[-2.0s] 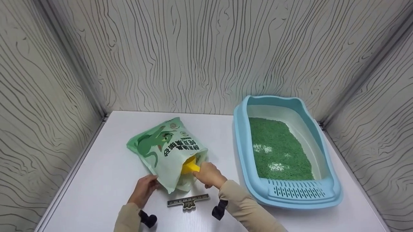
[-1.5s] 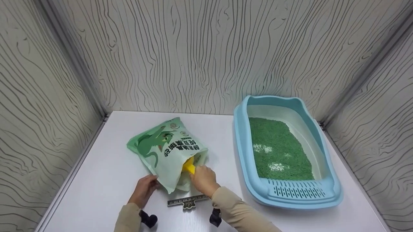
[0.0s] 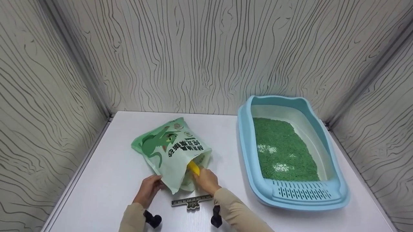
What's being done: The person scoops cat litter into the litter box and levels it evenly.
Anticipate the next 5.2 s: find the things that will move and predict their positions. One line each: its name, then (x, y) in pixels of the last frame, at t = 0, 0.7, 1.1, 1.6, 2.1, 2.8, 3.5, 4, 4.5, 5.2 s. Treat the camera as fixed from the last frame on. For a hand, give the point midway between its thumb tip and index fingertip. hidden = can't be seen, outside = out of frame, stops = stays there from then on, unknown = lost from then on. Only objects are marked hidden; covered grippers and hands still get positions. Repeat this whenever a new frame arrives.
yellow plastic scoop: (192, 166) (192, 166) (192, 165) (193, 166) (198, 166) (199, 168) (200, 172) (201, 174) (203, 175) (206, 177)
right hand: (200, 179) (201, 181) (202, 180) (205, 180) (211, 183) (216, 188) (218, 192) (221, 194) (225, 196) (230, 198)

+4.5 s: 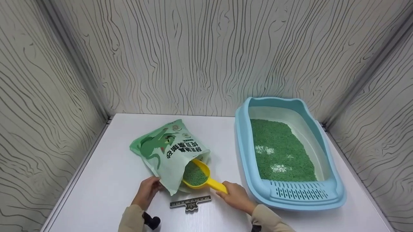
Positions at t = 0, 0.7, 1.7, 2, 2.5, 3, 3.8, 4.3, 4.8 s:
yellow plastic scoop: (201, 177) (204, 178) (208, 182) (210, 182) (212, 182) (215, 182) (220, 179) (224, 178) (227, 180)
right hand: (223, 197) (228, 198) (236, 203) (238, 201) (241, 201) (246, 200) (252, 198) (257, 197) (261, 196)

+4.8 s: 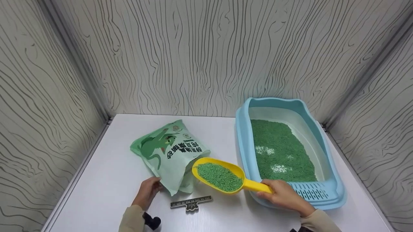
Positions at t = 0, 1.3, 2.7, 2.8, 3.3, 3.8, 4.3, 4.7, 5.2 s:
yellow plastic scoop: (227, 180) (244, 171) (271, 162) (274, 161) (280, 158) (285, 157) stops
right hand: (261, 196) (279, 191) (304, 186) (306, 185) (312, 184) (317, 183) (319, 182) (316, 182) (316, 179)

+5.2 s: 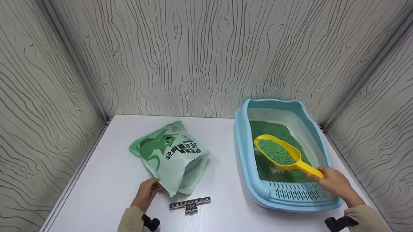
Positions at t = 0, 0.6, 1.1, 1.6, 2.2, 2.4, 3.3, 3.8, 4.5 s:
yellow plastic scoop: (285, 158) (283, 158) (283, 157) (286, 157) (293, 156) (296, 157) (313, 165) (303, 160) (291, 153)
right hand: (314, 179) (312, 178) (311, 174) (313, 171) (322, 171) (326, 172) (340, 179) unknown

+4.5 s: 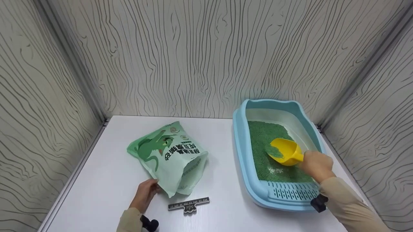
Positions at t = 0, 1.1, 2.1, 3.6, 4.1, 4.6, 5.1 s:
yellow plastic scoop: (288, 153) (285, 148) (289, 152) (283, 150) (285, 145) (285, 141) (277, 137)
right hand: (310, 170) (312, 167) (318, 174) (310, 178) (312, 173) (314, 170) (306, 166)

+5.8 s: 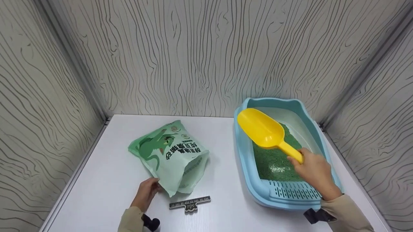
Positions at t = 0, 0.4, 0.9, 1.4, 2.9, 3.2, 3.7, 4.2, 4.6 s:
yellow plastic scoop: (268, 134) (262, 135) (255, 137) (246, 145) (234, 169) (232, 170) (228, 172) (224, 175) (224, 172)
right hand: (297, 162) (293, 162) (287, 163) (280, 166) (269, 180) (266, 182) (261, 186) (257, 188) (255, 187)

